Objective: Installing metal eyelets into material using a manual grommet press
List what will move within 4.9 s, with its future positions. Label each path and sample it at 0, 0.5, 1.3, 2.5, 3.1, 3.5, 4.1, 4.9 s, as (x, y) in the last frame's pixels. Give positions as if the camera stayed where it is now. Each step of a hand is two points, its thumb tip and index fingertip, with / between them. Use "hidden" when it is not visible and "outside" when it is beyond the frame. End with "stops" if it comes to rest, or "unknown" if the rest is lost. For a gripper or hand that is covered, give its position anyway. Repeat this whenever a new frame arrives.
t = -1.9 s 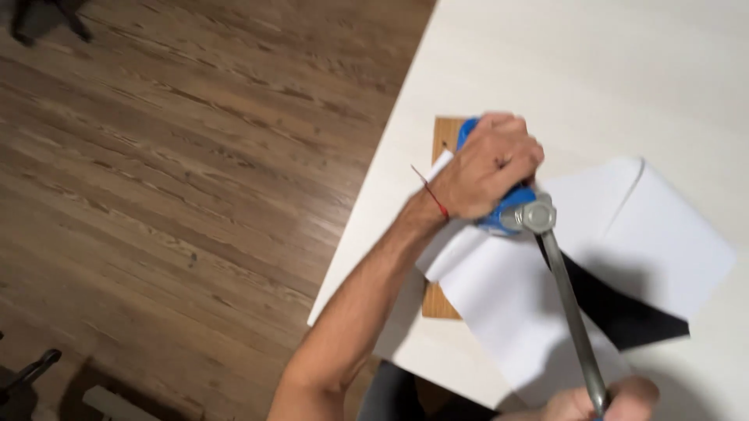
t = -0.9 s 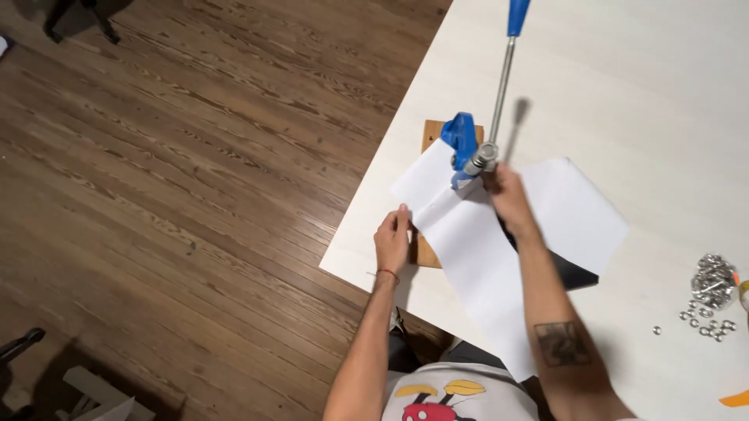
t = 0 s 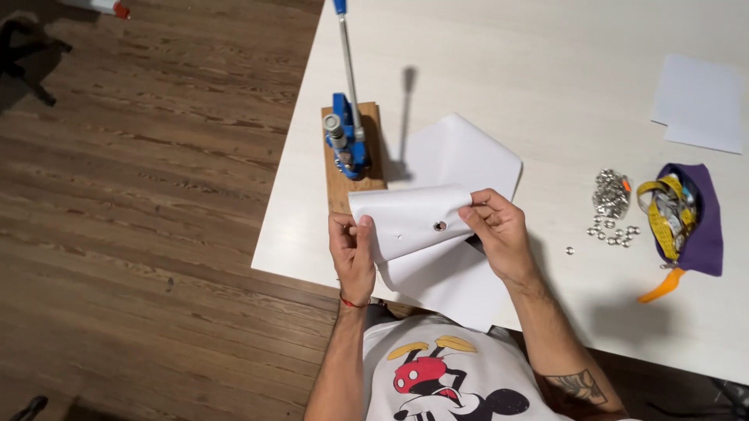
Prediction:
white and black material strip: (427, 228) (451, 221) (524, 257) (457, 235) (449, 223) (450, 219) (442, 216) (449, 212)
left hand: (357, 220)/(356, 228) (380, 213)/(371, 217) (555, 328)/(565, 329) (409, 254)/(403, 232) (387, 220)/(387, 212) (389, 218)/(392, 208) (422, 236)/(418, 224) (409, 237)/(426, 219)
right hand: (461, 213)/(460, 207) (474, 234)/(482, 207) (523, 230)/(513, 223) (549, 242)/(556, 229) (563, 251)/(568, 244) (514, 224)/(520, 218) (458, 204)/(462, 204) (466, 227)/(462, 226)

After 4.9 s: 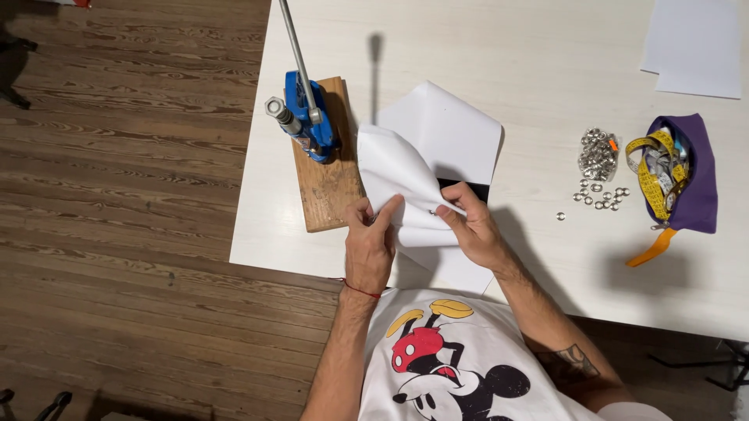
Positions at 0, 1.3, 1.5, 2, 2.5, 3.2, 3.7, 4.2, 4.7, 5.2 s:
white and black material strip: (419, 193) (414, 217) (415, 215) (429, 216) (455, 211) (454, 201) (493, 198) (483, 207) (479, 211) (472, 221)
silver metal eyelet: (561, 215) (561, 215) (561, 215) (561, 215) (575, 220) hidden hidden hidden hidden hidden
left hand: (384, 221)/(399, 201) (399, 250)/(395, 246) (417, 248)/(397, 257) (385, 226)/(391, 229) (429, 236)/(433, 238) (424, 224)/(428, 219) (462, 219)/(452, 217) (458, 210)/(440, 214) (458, 220)/(439, 230) (458, 247)/(445, 230)
right hand: (441, 206)/(437, 206) (436, 200)/(437, 200) (435, 196)/(437, 193) (557, 229)/(562, 206) (560, 222)/(561, 217) (549, 219)/(555, 217) (506, 243)/(515, 214) (555, 205)/(523, 187) (482, 251)/(490, 209) (486, 252)/(481, 219)

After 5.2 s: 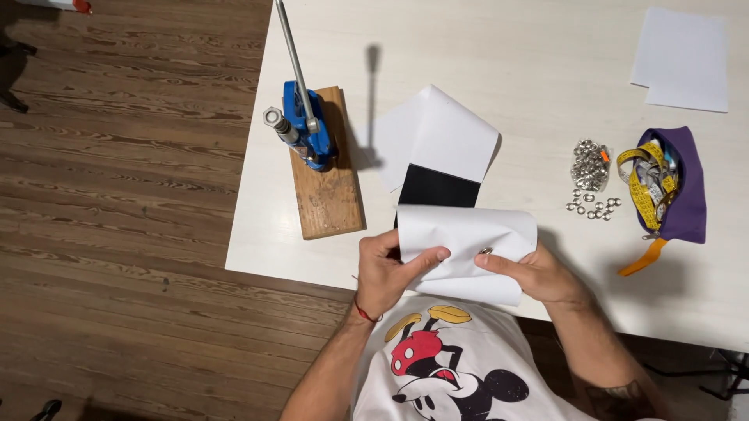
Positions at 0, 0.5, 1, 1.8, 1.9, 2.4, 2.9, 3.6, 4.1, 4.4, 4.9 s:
white and black material strip: (462, 230) (453, 223) (453, 220) (452, 216) (451, 214) (437, 210) (439, 216) (452, 221) (449, 219) stops
silver metal eyelet: hidden (436, 275) (441, 267) (438, 261) (441, 261) (439, 251) (443, 266) (435, 243) (431, 243) (429, 240) (434, 245)
left hand: (448, 257)/(435, 240) (438, 267)/(429, 244) (432, 261)/(432, 242) (432, 261)/(429, 231) (432, 261)/(431, 234) (426, 244)/(426, 226) (432, 266)/(427, 224) (430, 246)/(423, 216) (426, 243)/(417, 209) stops
right hand: (477, 261)/(472, 229) (461, 269)/(469, 227) (457, 256)/(464, 219) (457, 247)/(473, 219) (459, 249)/(468, 222) (444, 241)/(444, 221) (437, 252)/(437, 226) (436, 243)/(450, 227) (437, 243)/(451, 220) (433, 245)/(448, 219) (440, 247)/(461, 203)

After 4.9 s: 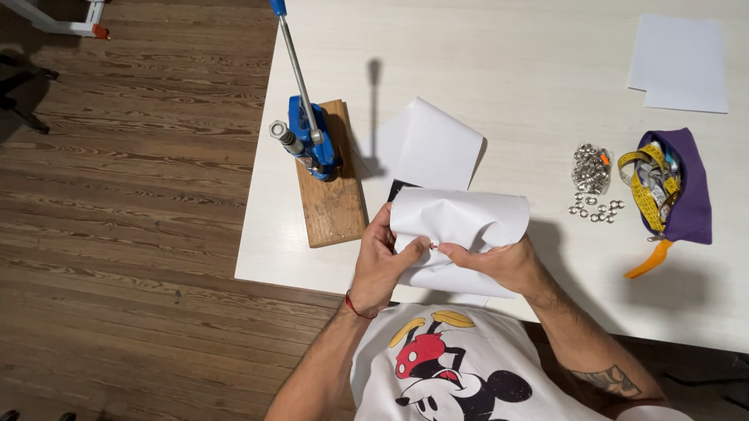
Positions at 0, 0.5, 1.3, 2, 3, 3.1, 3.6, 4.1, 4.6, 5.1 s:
white and black material strip: (454, 219) (454, 223) (454, 225) (462, 226) (375, 211) (365, 211) (361, 198) (361, 199) (365, 202) (381, 213)
silver metal eyelet: (434, 246) (437, 242) (439, 249) (447, 252) (342, 188) (333, 184) hidden hidden hidden hidden
left hand: (430, 241)/(420, 210) (442, 252)/(421, 213) (445, 258)/(420, 216) (445, 264)/(421, 225) (339, 188)/(320, 164) (329, 182)/(312, 160) (319, 167)/(303, 149) (317, 169)/(294, 153) (324, 170)/(318, 163) (327, 172)/(321, 168)
right hand: (444, 251)/(463, 208) (444, 253)/(462, 218) (452, 245)/(465, 212) (447, 250)/(466, 213) (347, 185)/(357, 170) (336, 179)/(347, 162) (318, 168)/(338, 154) (316, 162)/(346, 148) (320, 163)/(352, 132) (334, 188)/(336, 183)

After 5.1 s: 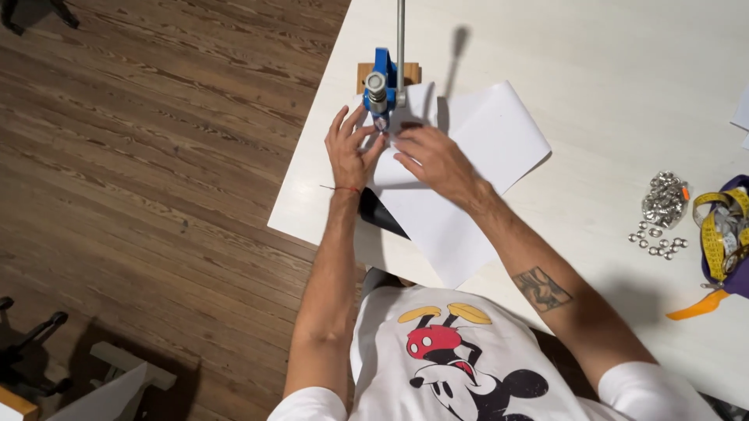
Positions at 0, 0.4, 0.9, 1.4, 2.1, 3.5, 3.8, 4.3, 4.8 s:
white and black material strip: (433, 193) (432, 196) (429, 196) (428, 193) (434, 188) (429, 170) stops
left hand: (384, 136)/(378, 131) (386, 139)/(382, 130) (378, 134)/(373, 123) (378, 133)/(370, 129) (376, 134)/(369, 127) (375, 129)/(365, 123) stops
right hand: (394, 156)/(396, 150) (381, 157)/(380, 142) (398, 148)/(382, 139) (394, 147)/(379, 139) (409, 146)/(385, 138) (651, 221)/(658, 210) (650, 228)/(655, 212) (645, 221)/(654, 214) (649, 216)/(657, 215)

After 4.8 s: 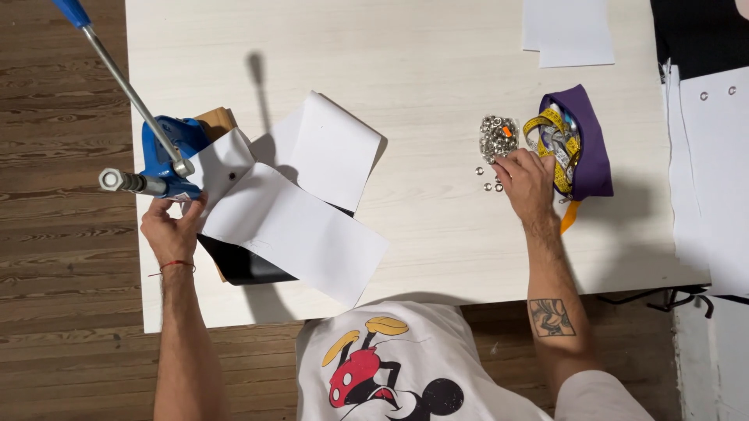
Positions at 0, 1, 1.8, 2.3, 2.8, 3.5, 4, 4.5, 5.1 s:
white and black material strip: (286, 207) (287, 207) (286, 213) (285, 220) (288, 228) (297, 221) (282, 219) (281, 219) (278, 227)
blue-handled grommet press lever: (126, 87) (126, 87) (126, 87) (126, 87) (126, 87) (126, 87) (126, 87) (45, 140) (14, 255)
silver eyelet washer: hidden (512, 161) (250, 183) hidden hidden hidden hidden hidden hidden
left hand: (203, 197)/(192, 196) (206, 193)/(193, 195) (214, 198)/(199, 197) (222, 196)/(206, 190) (213, 195)/(197, 188) (216, 191)/(207, 187) (216, 188)/(198, 179) (221, 193)/(205, 181) (215, 198)/(202, 189)
right hand: (490, 164)/(496, 160) (509, 168)/(508, 153) (255, 188)/(252, 175) (213, 187)/(211, 178) (211, 189)/(211, 180) (216, 182)/(218, 174) (137, 39)/(138, 31) (22, 23)/(37, 48) (50, 205)/(91, 225)

